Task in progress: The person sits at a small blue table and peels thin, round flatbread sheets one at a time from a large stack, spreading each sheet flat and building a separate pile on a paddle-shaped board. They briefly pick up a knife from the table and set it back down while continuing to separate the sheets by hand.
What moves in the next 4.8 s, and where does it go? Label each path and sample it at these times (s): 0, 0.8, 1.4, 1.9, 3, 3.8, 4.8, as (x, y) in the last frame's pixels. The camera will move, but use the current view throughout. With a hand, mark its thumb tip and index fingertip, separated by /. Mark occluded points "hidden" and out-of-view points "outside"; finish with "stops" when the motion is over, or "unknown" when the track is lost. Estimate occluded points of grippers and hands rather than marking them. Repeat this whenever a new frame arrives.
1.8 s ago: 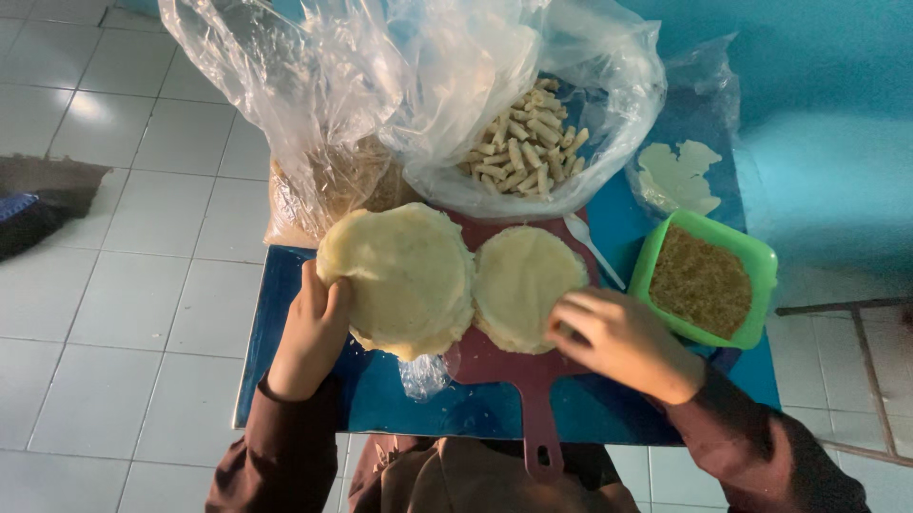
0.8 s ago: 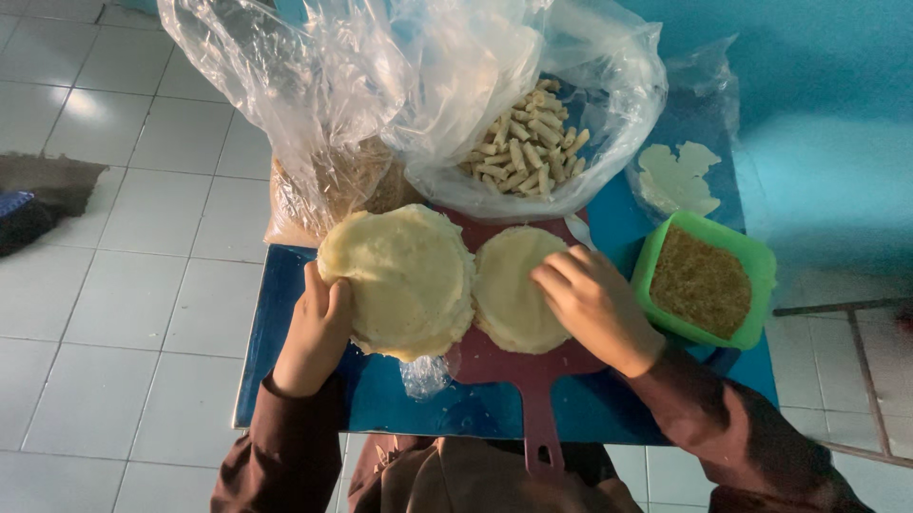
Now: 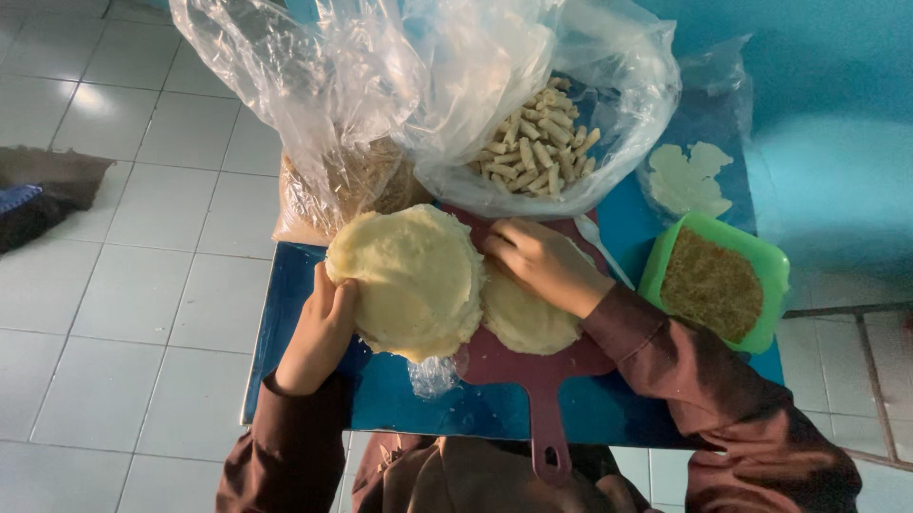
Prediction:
thin round flatbread sheet: (402, 278) (392, 274) (397, 234) (405, 142) (538, 278) (533, 265) (537, 284)
left hand: (348, 281)/(353, 268) (350, 292)/(314, 244) (375, 253)/(367, 228) (398, 142)/(404, 115) (508, 323)/(527, 294) (511, 297)/(525, 274) (518, 346)/(516, 311)
right hand: (505, 259)/(487, 243) (453, 282)/(447, 275) (433, 264)/(438, 228) (473, 263)/(465, 225) (591, 329)/(586, 308) (574, 299)/(573, 282) (586, 334)/(572, 307)

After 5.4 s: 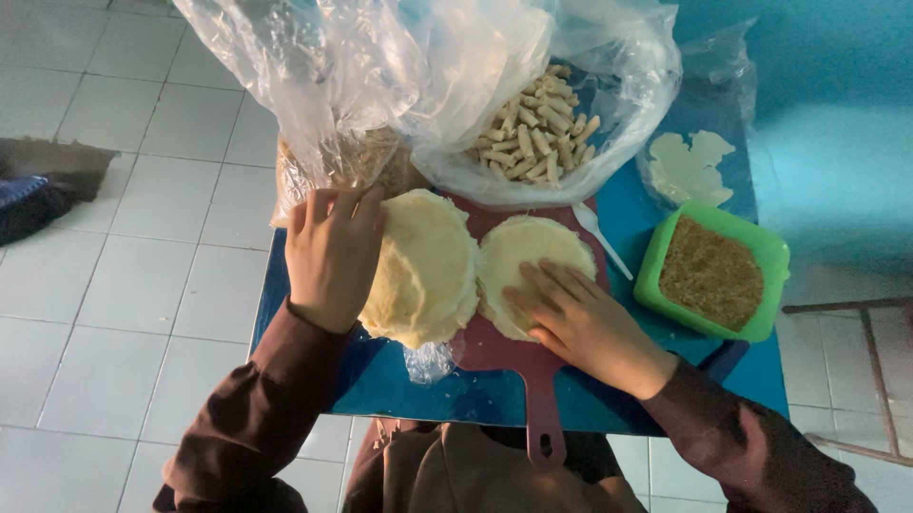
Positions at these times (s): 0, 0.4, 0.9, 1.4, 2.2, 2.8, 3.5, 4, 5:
thin round flatbread sheet: (408, 266) (408, 266) (408, 266) (408, 266) (407, 266) (407, 273) (400, 271) (411, 276) (582, 439)
left hand: (380, 216)/(378, 195) (386, 217)/(382, 203) (397, 205)/(390, 198) (400, 206)/(393, 196) (401, 227)/(403, 207) (397, 229)/(392, 211) (387, 205)/(386, 183) (393, 246)/(411, 213) (411, 268)/(445, 216)
right hand: (532, 335)/(505, 289) (535, 325)/(509, 291) (537, 324)/(510, 289) (538, 325)/(511, 290) (538, 310)/(515, 271) (417, 228)/(409, 211) (424, 252)/(416, 248) (452, 289)/(423, 269) (599, 381)/(580, 367)

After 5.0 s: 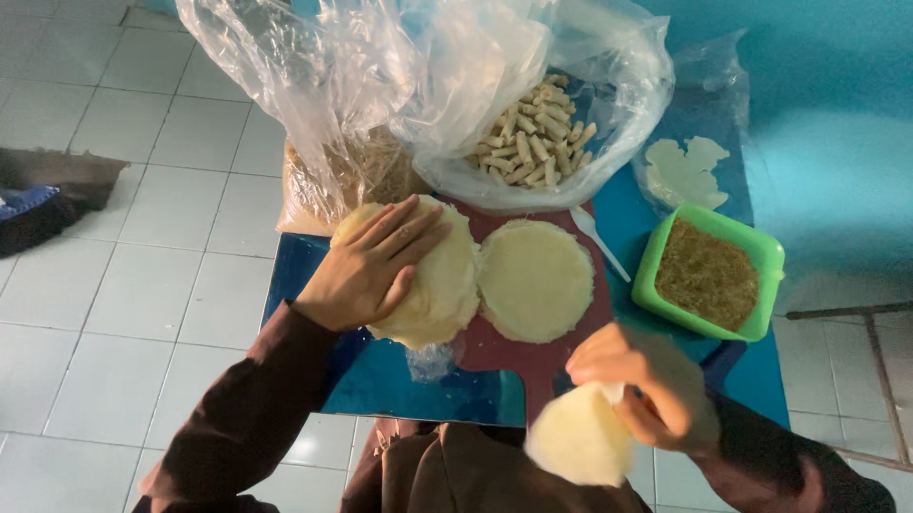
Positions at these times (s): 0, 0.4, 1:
thin round flatbread sheet: (581, 435) (572, 300) (537, 284)
left hand: (413, 271)/(446, 219) (564, 340)/(555, 242) (520, 255)/(510, 253)
right hand: (597, 379)/(579, 365) (575, 255)/(575, 243) (557, 246)/(551, 227)

